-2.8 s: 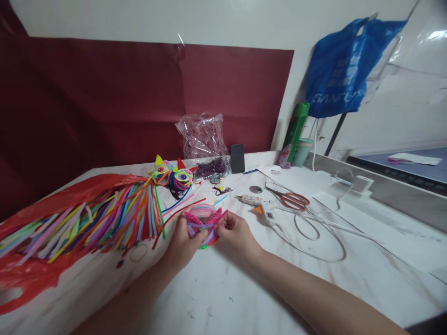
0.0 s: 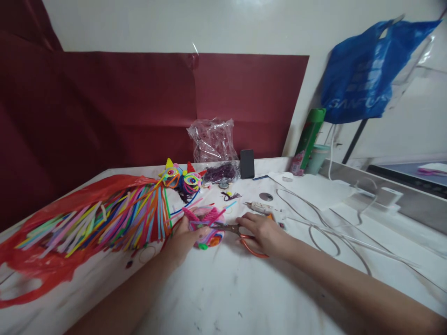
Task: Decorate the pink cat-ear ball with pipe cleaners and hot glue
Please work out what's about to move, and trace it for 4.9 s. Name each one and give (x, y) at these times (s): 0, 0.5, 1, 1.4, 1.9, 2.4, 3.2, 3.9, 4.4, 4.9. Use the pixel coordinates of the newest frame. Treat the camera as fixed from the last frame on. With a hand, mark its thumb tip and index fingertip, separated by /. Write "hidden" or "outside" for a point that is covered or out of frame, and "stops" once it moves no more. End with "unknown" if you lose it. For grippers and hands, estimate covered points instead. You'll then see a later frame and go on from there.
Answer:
red-handled scissors: (242, 233) (237, 232) (237, 229) (256, 210) (263, 206) (269, 210) (269, 210) (267, 207) (283, 188) (300, 192)
left hand: (207, 230)/(202, 210) (210, 231)/(204, 209) (210, 229)/(205, 210) (210, 228)/(204, 210) (212, 228)/(203, 209) (216, 235)/(205, 211) (218, 237)/(207, 211) (215, 230)/(199, 207) stops
right hand: (238, 238)/(236, 228) (232, 236)/(232, 228) (233, 230)/(236, 228) (254, 213)/(251, 211) (261, 206)/(260, 207) (224, 248)/(211, 236) (231, 235)/(222, 229) (272, 209)/(270, 202) (286, 197)/(287, 192) (297, 191)/(297, 189)

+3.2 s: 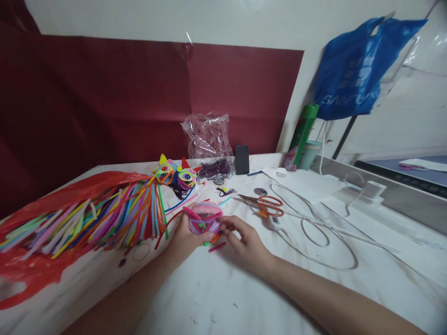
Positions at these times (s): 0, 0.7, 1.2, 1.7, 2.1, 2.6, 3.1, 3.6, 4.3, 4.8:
red-handled scissors: (263, 204) (261, 202) (276, 183) (292, 186) (296, 193) stops
left hand: (213, 232)/(202, 207) (210, 225)/(194, 203) (209, 223)/(195, 207) (207, 223)/(192, 204) (210, 228)/(195, 208) (213, 231)/(197, 206) (214, 230)/(200, 213) (210, 225)/(199, 210) stops
right hand: (226, 230)/(217, 223) (266, 203)/(264, 197) (279, 192)/(280, 186) (290, 185)/(289, 183) (227, 225)/(217, 223) (221, 234)/(209, 225) (225, 230)/(213, 219) (229, 230)/(216, 218) (228, 230)/(216, 210) (228, 231)/(213, 216)

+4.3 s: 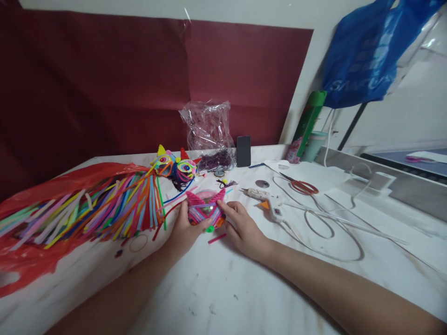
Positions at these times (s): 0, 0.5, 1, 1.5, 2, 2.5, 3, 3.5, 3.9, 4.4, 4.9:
left hand: (211, 217)/(199, 198) (211, 216)/(200, 199) (210, 216)/(200, 199) (212, 219)/(200, 198) (200, 207)/(194, 196) (204, 211)/(197, 194) (209, 215)/(198, 196) (209, 217)/(197, 195) (198, 209)/(192, 196) (209, 222)/(194, 196) (213, 225)/(197, 198)
right hand: (228, 221)/(216, 200) (228, 222)/(212, 207) (230, 223)/(216, 204) (229, 220)/(215, 203) (229, 222)/(220, 198) (224, 215)/(223, 195) (225, 213)/(223, 199) (225, 213)/(223, 200) (222, 220)/(221, 200) (223, 214)/(222, 202) (225, 218)/(222, 206)

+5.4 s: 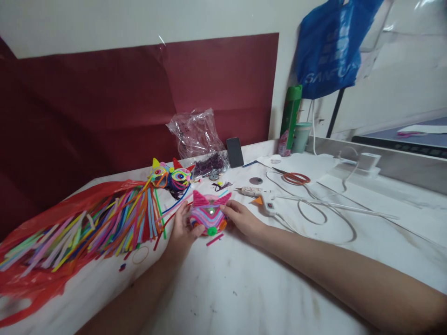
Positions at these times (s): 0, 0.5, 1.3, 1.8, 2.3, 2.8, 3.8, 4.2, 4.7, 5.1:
pink cat-ear ball: (208, 214) (207, 209) (203, 204) (204, 204) (204, 204) (204, 210) (200, 215) (205, 219) stops
short pink pipe cleaner piece: (214, 239) (214, 239) (214, 239) (214, 239) (214, 239) (214, 239) (217, 246) (224, 203) stops
left hand: (204, 224)/(188, 202) (194, 213)/(188, 204) (192, 214)/(178, 206) (188, 214)/(185, 208) (187, 212)/(186, 202) (198, 224)/(189, 203) (203, 222)/(189, 204) (213, 230)/(196, 203) (213, 228)/(199, 205) unknown
right hand: (218, 205)/(219, 209) (222, 199)/(221, 211) (218, 201)/(214, 204) (220, 202)/(218, 206) (220, 197)/(218, 201) (209, 218)/(210, 200) (218, 238)/(218, 247) (217, 218)/(217, 226) (217, 220)/(218, 227) (216, 221)/(223, 217)

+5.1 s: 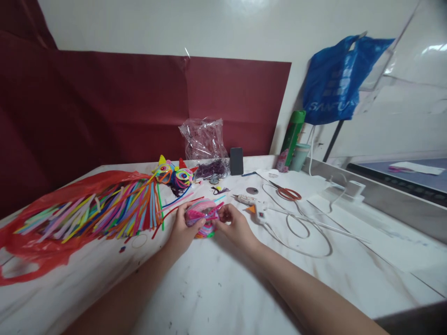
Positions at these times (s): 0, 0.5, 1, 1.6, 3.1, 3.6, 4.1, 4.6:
right hand: (212, 220)/(219, 218) (213, 218)/(221, 217) (211, 219)/(221, 219) (212, 216)/(223, 219) (213, 224)/(202, 220) (209, 228)/(198, 220) (218, 215)/(217, 212) (211, 218)/(219, 217)

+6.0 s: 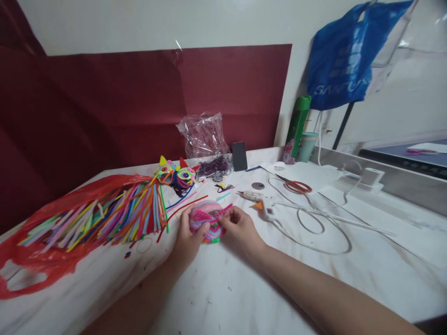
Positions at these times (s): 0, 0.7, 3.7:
short pink pipe cleaner piece: (226, 210) (224, 209) (223, 229)
white hot glue gun: (260, 200) (260, 200) (239, 216)
left hand: (206, 222)/(196, 206) (212, 229)/(194, 205) unknown
right hand: (217, 216)/(225, 220) (218, 219)/(223, 219) (241, 231)/(237, 236)

